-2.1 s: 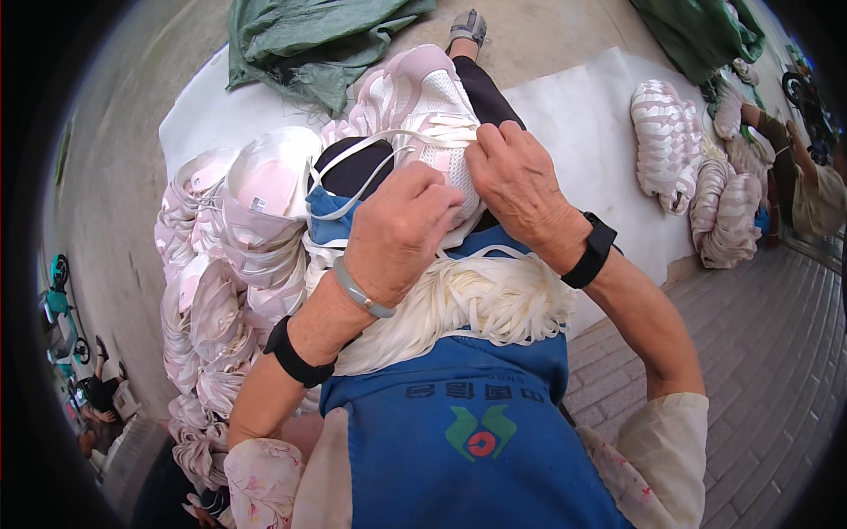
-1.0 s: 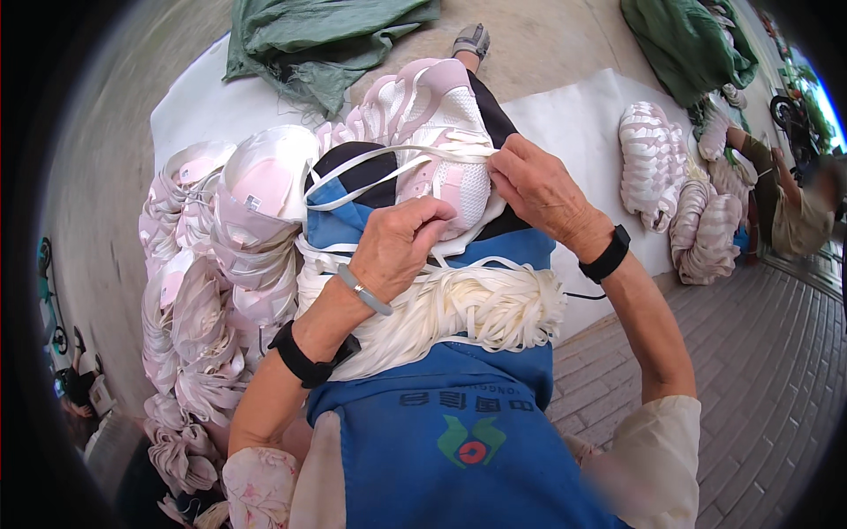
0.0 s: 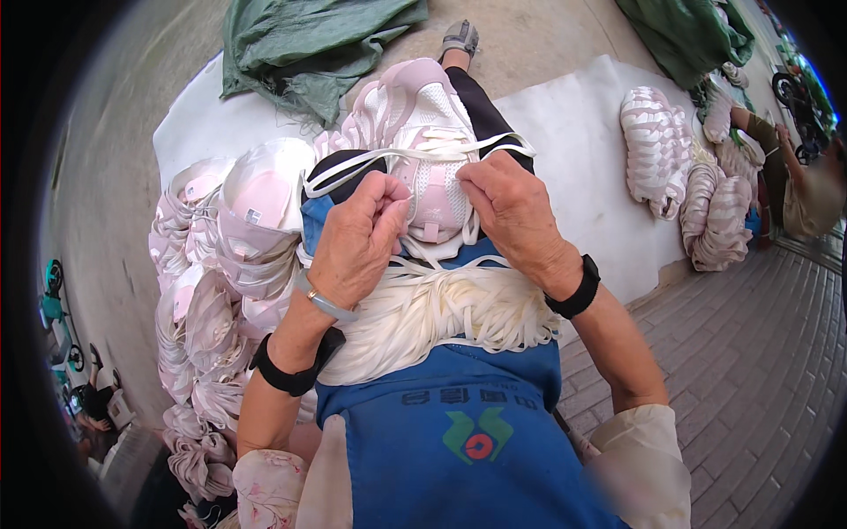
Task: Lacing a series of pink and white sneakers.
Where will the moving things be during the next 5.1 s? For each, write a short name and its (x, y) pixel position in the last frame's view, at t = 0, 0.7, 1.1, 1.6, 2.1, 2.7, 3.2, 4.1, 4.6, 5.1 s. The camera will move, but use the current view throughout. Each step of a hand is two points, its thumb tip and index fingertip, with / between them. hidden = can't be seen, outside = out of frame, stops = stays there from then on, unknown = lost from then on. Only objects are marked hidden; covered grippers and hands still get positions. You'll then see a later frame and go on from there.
left hand: (406, 204)/(406, 204) (416, 217)/(412, 213) (417, 182)/(415, 179) (416, 178)/(414, 175) (413, 182)/(416, 170) (416, 176)/(412, 171) (419, 176)/(418, 168) (620, 367)/(615, 366) (412, 209)/(412, 191) (417, 168)/(408, 168)
right hand: (470, 185)/(465, 176) (468, 185)/(474, 181) (464, 182)/(470, 174) (454, 185)/(462, 177) (455, 181)/(461, 174) (455, 180)/(456, 171) (451, 186)/(453, 177) (489, 182)/(488, 176) (451, 195)/(462, 182) (471, 226)/(476, 218)

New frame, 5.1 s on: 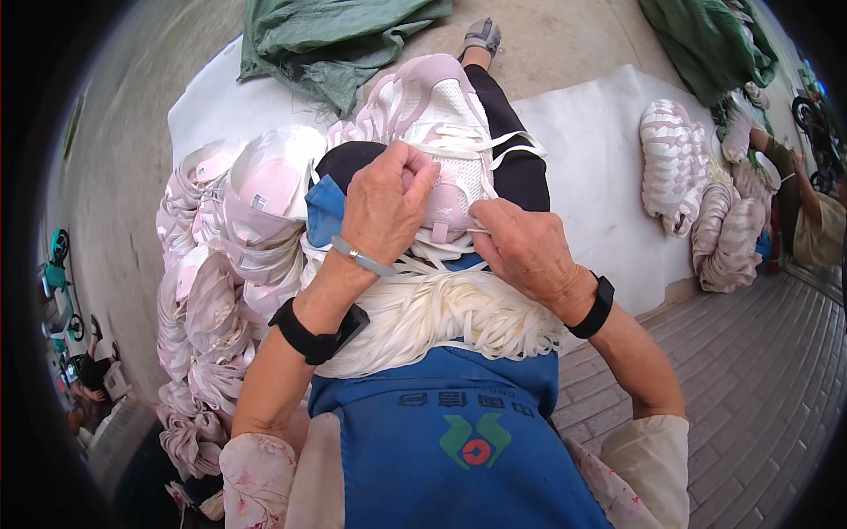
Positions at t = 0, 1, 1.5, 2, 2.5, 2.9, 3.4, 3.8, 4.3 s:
left hand: (429, 166)/(421, 166) (436, 169)/(436, 158) (435, 174)/(437, 166) (430, 171)/(434, 160) (435, 169)/(430, 161) (428, 168)/(425, 164) (421, 172)/(419, 170) (405, 182)/(398, 197) (252, 142)/(265, 145)
right hand: (480, 230)/(485, 222) (477, 181)/(485, 180) (468, 179)/(474, 180) (464, 180)/(467, 170) (463, 179)/(463, 167) (461, 173)/(464, 163) (469, 184)/(475, 178) (421, 262)/(428, 222) (429, 288)/(442, 282)

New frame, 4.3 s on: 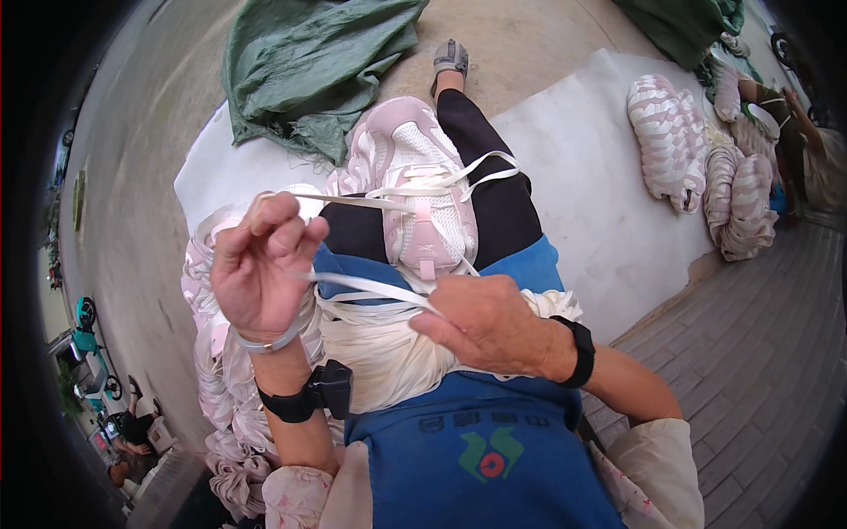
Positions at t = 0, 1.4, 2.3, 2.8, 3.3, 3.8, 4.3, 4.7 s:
left hand: (239, 234)/(250, 233) (385, 218)/(382, 211) (395, 198)/(390, 201) (400, 194)/(394, 203) (398, 220)/(388, 215) (394, 229)/(383, 229) (379, 232)/(375, 224) (339, 242)/(342, 232)
right hand: (422, 326)/(436, 318) (467, 201)/(474, 190) (464, 194)/(467, 189) (475, 192)/(476, 187) (475, 202)/(479, 190) (470, 190)/(471, 186) (470, 199)/(470, 190) (463, 203)/(461, 196)

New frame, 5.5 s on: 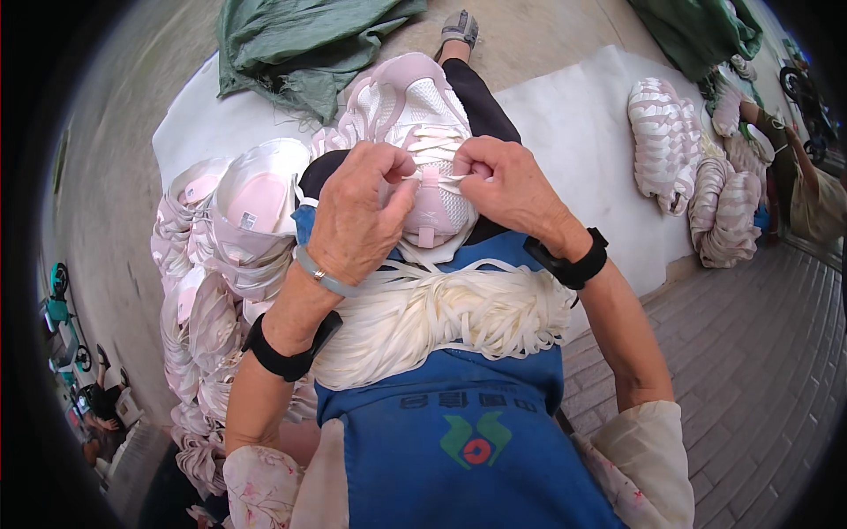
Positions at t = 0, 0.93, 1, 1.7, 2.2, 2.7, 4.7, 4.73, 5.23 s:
left hand: (412, 185)/(406, 168) (433, 175)/(430, 174) (433, 179)/(429, 175) (432, 170)/(435, 159) (408, 177)/(410, 159) (360, 181)/(361, 173) (388, 180)/(404, 166) (386, 180)/(403, 166) (402, 180)/(406, 169)
right hand: (469, 176)/(469, 175) (467, 178)/(462, 169) (466, 176)/(461, 166) (463, 171)/(452, 158) (454, 175)/(450, 166) (461, 175)/(462, 175) (451, 182)/(463, 189) (450, 183)/(462, 189) (458, 188)/(459, 184)

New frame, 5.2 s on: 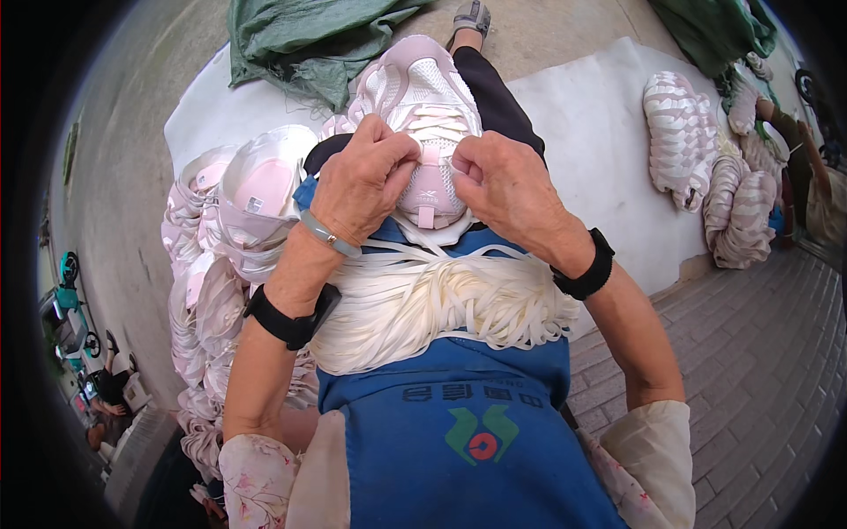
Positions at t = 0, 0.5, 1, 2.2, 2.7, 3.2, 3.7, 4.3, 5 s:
left hand: (406, 165)/(410, 153) (404, 172)/(410, 162) (132, 215)/(130, 201) (379, 158)/(377, 158) (395, 151)/(394, 160) (383, 171)/(379, 157) (390, 183)/(394, 155) (392, 186)/(409, 159) (445, 206)/(448, 199)
right hand: (463, 173)/(464, 169) (506, 201)/(505, 193) (530, 176)/(527, 166) (521, 192)/(523, 184) (511, 154)/(510, 151) (505, 161)/(506, 161) (500, 165)/(507, 170) (490, 164)/(496, 170) (482, 169)/(495, 159)

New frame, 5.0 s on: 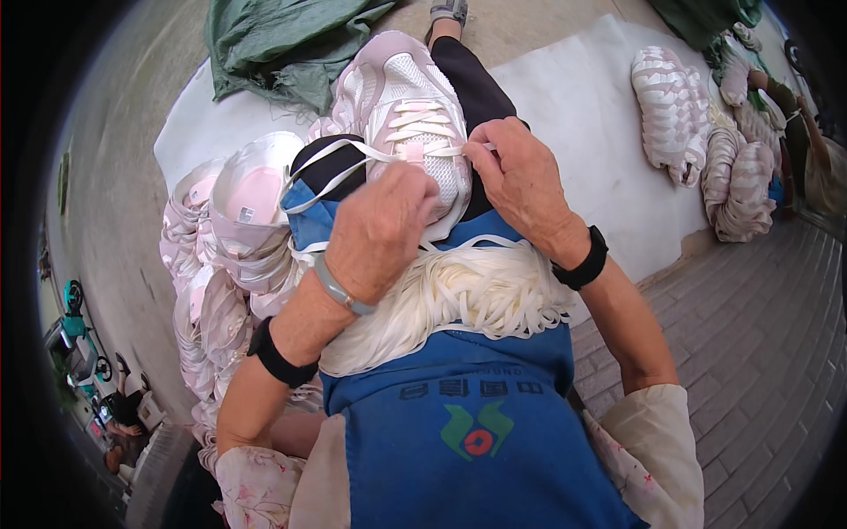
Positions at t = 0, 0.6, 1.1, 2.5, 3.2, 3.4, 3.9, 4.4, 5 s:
white shoelace: (417, 135) (415, 131) (416, 131) (407, 145) (408, 150) (411, 148) (407, 147) (409, 144) (416, 144)
left hand: (427, 199)/(429, 192) (450, 170)/(440, 151) (451, 164)/(446, 158) (393, 204)/(406, 229) (250, 211)/(257, 241) (197, 206)/(210, 240) (299, 253)/(297, 240) (240, 212)/(259, 209) (366, 175)/(365, 161)
right hand: (464, 158)/(477, 146) (467, 181)/(471, 167) (476, 167)/(472, 152) (454, 301)/(453, 291) (503, 230)/(503, 233) (486, 222)/(493, 223) (476, 180)/(476, 168) (470, 154)/(473, 148) (482, 162)/(488, 156)

